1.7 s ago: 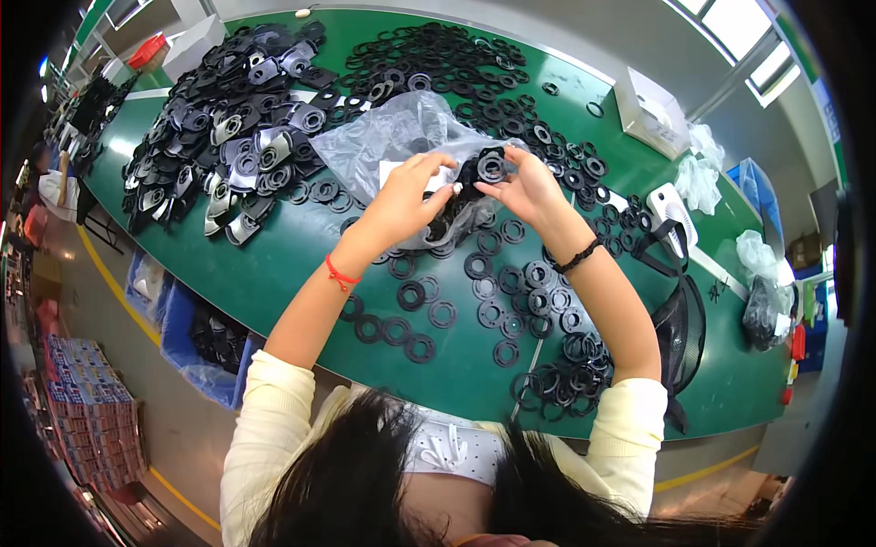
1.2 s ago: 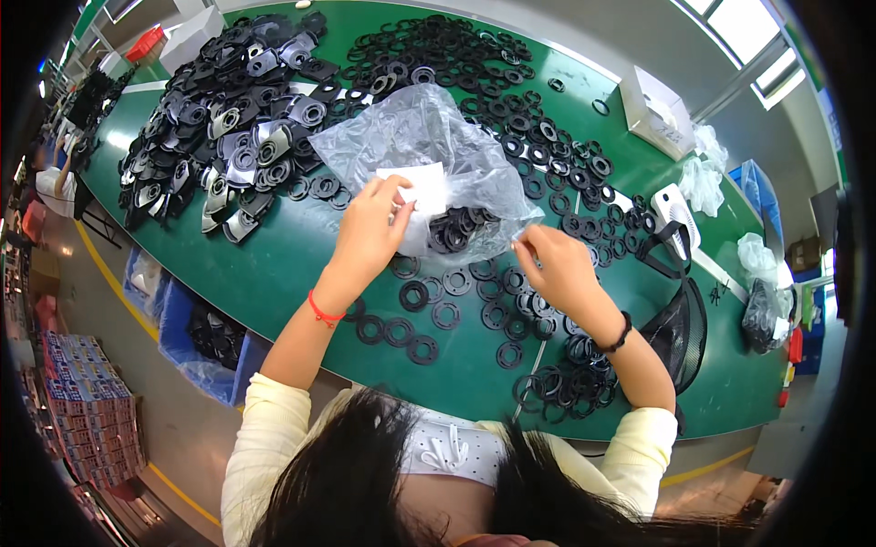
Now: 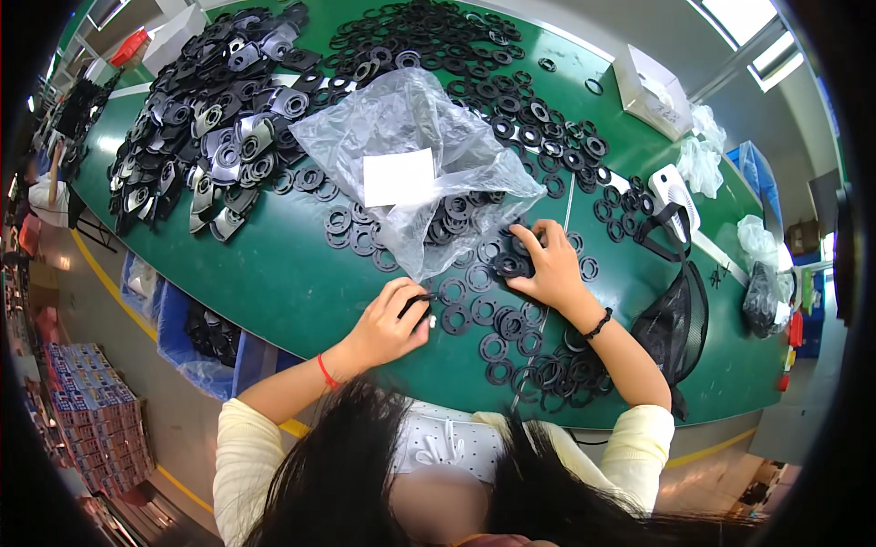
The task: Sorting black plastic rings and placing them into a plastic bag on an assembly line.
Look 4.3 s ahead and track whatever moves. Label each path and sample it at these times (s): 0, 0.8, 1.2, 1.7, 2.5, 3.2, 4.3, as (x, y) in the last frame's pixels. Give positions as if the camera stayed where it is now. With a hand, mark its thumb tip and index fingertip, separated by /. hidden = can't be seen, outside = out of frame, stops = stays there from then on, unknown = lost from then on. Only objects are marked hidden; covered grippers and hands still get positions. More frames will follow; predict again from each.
clear plastic bag with white label: (415, 164) (415, 164) (408, 151) (440, 126) (405, 151) (426, 169) (426, 169)
handful of black plastic rings: (415, 305) (462, 162) hidden hidden hidden hidden hidden
handful of black plastic rings: (516, 257) (514, 256) (468, 168) hidden hidden hidden hidden
left hand: (425, 319)/(424, 305) (476, 187)/(478, 164) (451, 240)/(433, 208) (377, 156)/(367, 146) (292, 173)/(275, 125) (418, 272)/(423, 242) (399, 253)/(390, 226)
right hand: (508, 278)/(514, 232) (512, 264)/(512, 239) (464, 159)/(470, 153) (484, 137)/(512, 60) (483, 287)/(486, 233) (447, 286)/(453, 257) (497, 244)/(490, 213)

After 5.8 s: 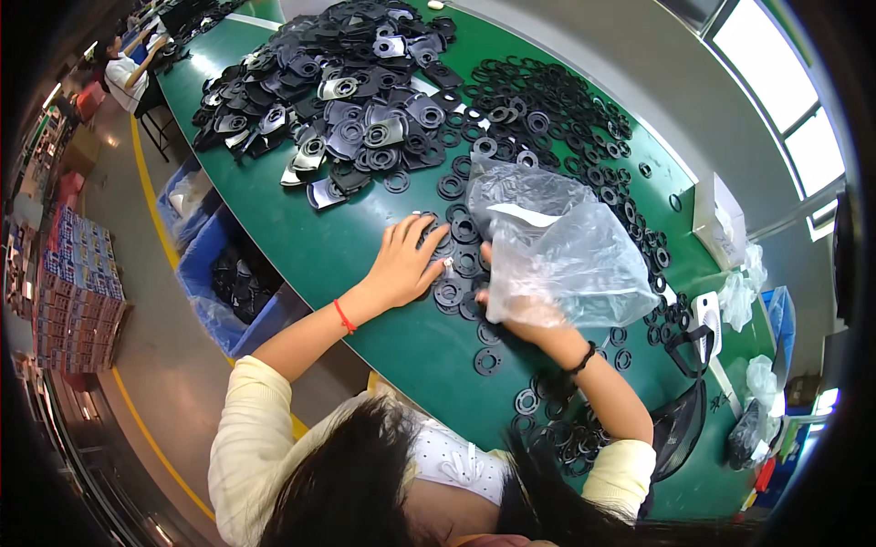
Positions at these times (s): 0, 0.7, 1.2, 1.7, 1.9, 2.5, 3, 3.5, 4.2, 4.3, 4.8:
clear plastic bag with white label: (554, 246) (568, 201) (568, 201) (568, 201) (564, 197) (556, 214) (546, 240) (546, 240) (546, 240) (550, 225) (544, 187)
handful of black plastic rings: hidden (440, 271) (456, 300) (452, 289) (451, 291) (415, 259) (428, 272) (459, 291) (526, 323) (551, 276) (549, 209)
handful of black plastic rings: hidden hidden (514, 325) (572, 299) (616, 216) hidden hidden hidden hidden hidden hidden
handful of black plastic rings: hidden hidden hidden hidden hidden hidden hidden (586, 371) (544, 329) (549, 324) (586, 201)
left hand: (440, 261)/(442, 226) (443, 324)/(449, 252) (449, 322)/(464, 288) (459, 303)/(465, 283) (458, 293)/(459, 279) (432, 244)/(420, 258) (437, 233)/(440, 245) (471, 300)/(462, 264) (544, 336)/(542, 321) (562, 288)/(558, 276) (584, 155)/(555, 138)
right hand: (485, 300)/(483, 262) (455, 329)/(455, 255) (505, 335)/(504, 310) (553, 296)/(562, 285) (599, 219)/(609, 217) (555, 240)/(567, 242) (516, 298)/(514, 285) (590, 405)/(598, 380) (535, 341)/(539, 332) (535, 335)/(542, 324) (608, 176)/(595, 182)

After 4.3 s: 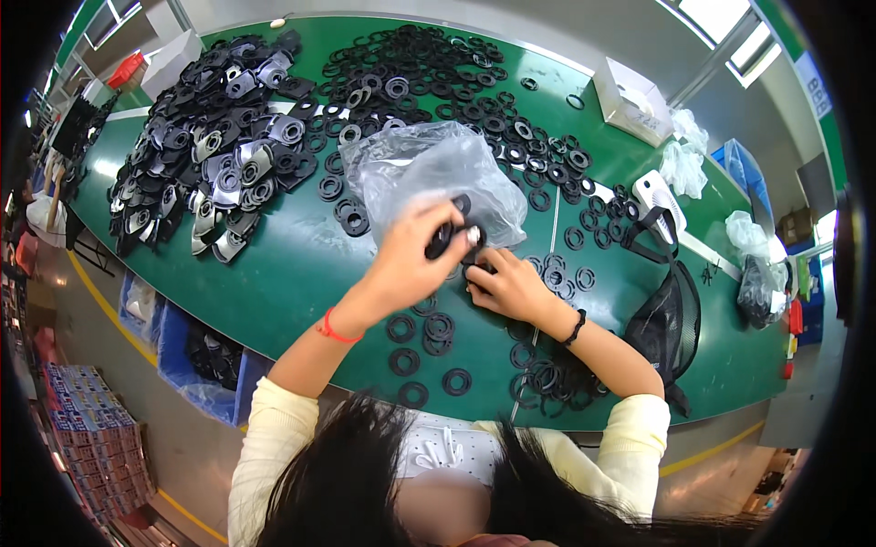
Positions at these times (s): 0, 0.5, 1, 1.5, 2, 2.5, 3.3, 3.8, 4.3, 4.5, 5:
clear plastic bag with white label: (431, 181) (425, 146) (426, 154) (428, 147) (415, 168) (415, 168) (415, 168) (415, 168) (415, 168) (402, 167) (432, 185)
handful of black plastic rings: (446, 230) (434, 165) hidden hidden hidden hidden hidden hidden hidden hidden hidden
handful of black plastic rings: (482, 273) (462, 141) hidden hidden hidden hidden hidden hidden hidden hidden hidden
handful of black plastic rings: hidden hidden hidden hidden hidden (516, 271) (488, 248) (481, 238) (464, 189) (472, 205) (414, 159)
handful of black plastic rings: hidden hidden hidden hidden (420, 330) (422, 323) (414, 252) (419, 236) (413, 251) (356, 225) (364, 280)
left hand: (462, 237)/(454, 227) (445, 98)/(414, 96) (387, 191)/(386, 166) (370, 147)/(370, 118) (388, 382)/(442, 360) (416, 397)/(451, 356) (436, 281)/(441, 250) (435, 233)/(424, 228) (427, 246)/(415, 227) (366, 209)/(357, 179) (378, 261)/(372, 264)
right hand: (474, 289)/(475, 277) (474, 106)/(465, 118) (455, 129)/(458, 121) (609, 100)/(586, 98) (552, 237)/(565, 206) (490, 350)/(488, 278) (481, 274)/(473, 249) (485, 242)/(469, 224) (438, 173)/(403, 161) (449, 208)/(410, 209) (405, 177)/(391, 139)

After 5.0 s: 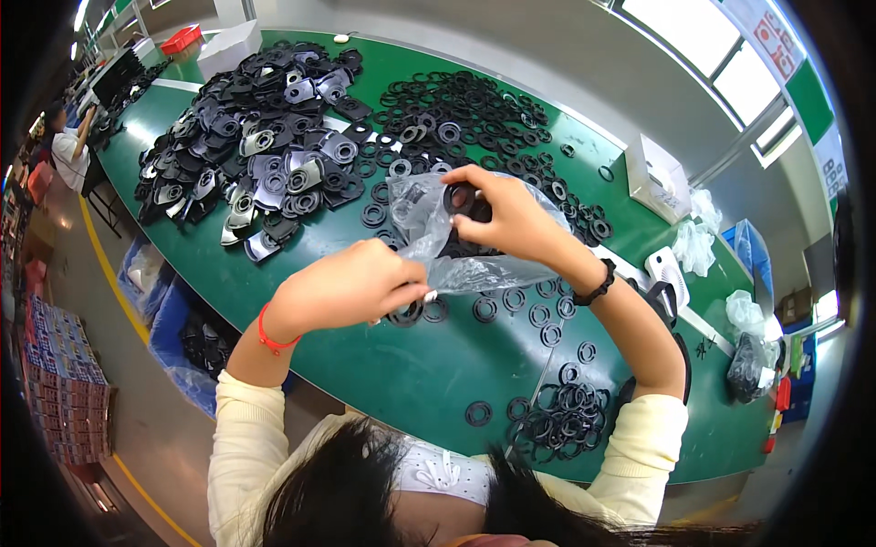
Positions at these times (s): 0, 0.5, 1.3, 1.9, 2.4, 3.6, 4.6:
handful of black plastic rings: (404, 309) (382, 290) (484, 221) hidden hidden hidden hidden
handful of black plastic rings: hidden hidden hidden hidden (551, 331) (493, 230) hidden
handful of black plastic rings: hidden hidden (498, 407) (483, 403) (522, 400) (476, 333) hidden
left hand: (421, 294)/(413, 296) (410, 270)/(403, 274) (490, 221)/(491, 210) (469, 422)/(493, 397) (516, 413)/(536, 393) (462, 343)/(471, 323) (385, 300)/(361, 255)
right hand: (457, 222)/(450, 184) (480, 285)/(459, 227) (583, 352)/(591, 311) (580, 353)/(580, 326) (554, 331)/(558, 297) (508, 244)/(491, 208) (464, 368)/(478, 346)

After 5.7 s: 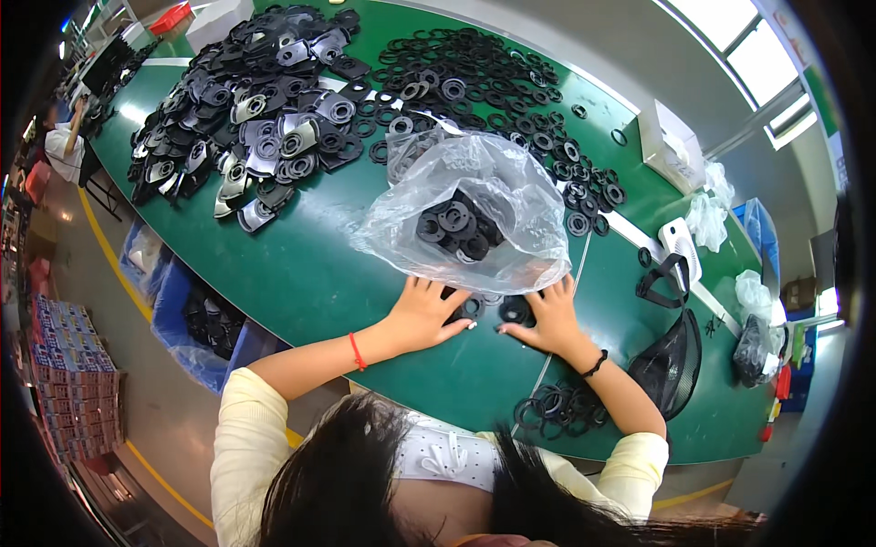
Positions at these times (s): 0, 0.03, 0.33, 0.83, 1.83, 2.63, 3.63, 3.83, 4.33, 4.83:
clear plastic bag with white label: (465, 216) (465, 216) (465, 216) (465, 216) (458, 217) (496, 139) (540, 170) stops
handful of black plastic rings: (463, 305) (467, 308) (481, 308) (478, 240) hidden hidden hidden hidden hidden hidden
handful of black plastic rings: (516, 310) (513, 315) (509, 314) (515, 309) (447, 234) hidden hidden hidden hidden hidden
left hand: (466, 329)/(467, 287) (470, 330)/(471, 291) (477, 326)/(496, 309) (481, 260)/(496, 232) (394, 283)/(366, 236) (519, 185)/(503, 181) (403, 199)/(397, 173) (413, 181)/(415, 150) (415, 271)/(428, 243) (419, 327)/(417, 262)
right hand: (504, 326)/(521, 277) (501, 332)/(517, 286) (503, 321)/(502, 290) (501, 320)/(504, 312) (436, 239)/(435, 205) (534, 136)/(516, 87) (576, 236)/(608, 246) (570, 274)/(609, 261) (481, 286)/(509, 237) (487, 328)/(488, 278)

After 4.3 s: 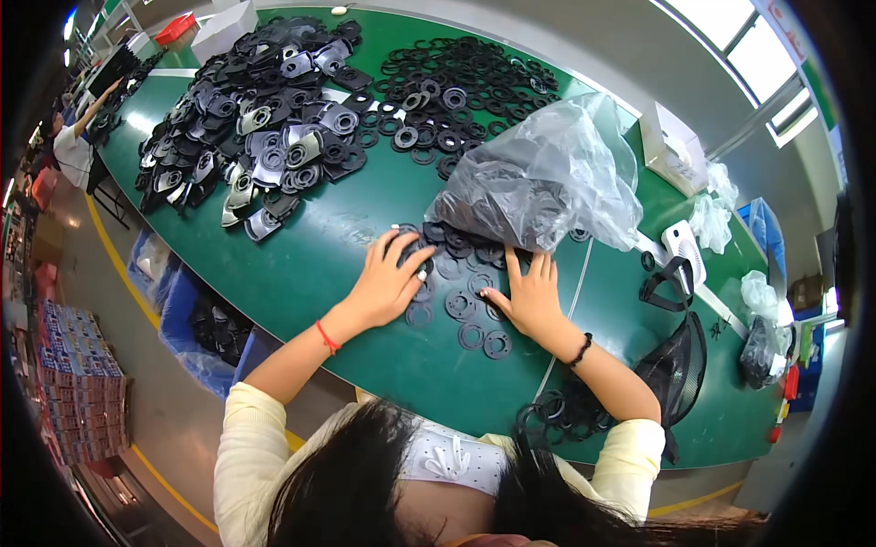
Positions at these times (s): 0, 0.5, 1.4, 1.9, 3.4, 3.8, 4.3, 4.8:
handful of black plastic rings: hidden hidden hidden hidden hidden hidden (514, 317) (500, 300)
left hand: (417, 278)/(430, 250) (422, 333)/(419, 269) (417, 362)/(388, 271) (411, 359)/(392, 285) (448, 370)/(444, 287) (472, 280)/(473, 229) (479, 290)/(479, 248) (471, 293)/(491, 259)
right hand: (483, 292)/(510, 243) (490, 334)/(490, 284) (433, 266)/(427, 261) (450, 291)/(447, 267) (486, 304)/(499, 299) (512, 333)/(528, 322) (522, 363)/(547, 290) (486, 327)/(493, 290)

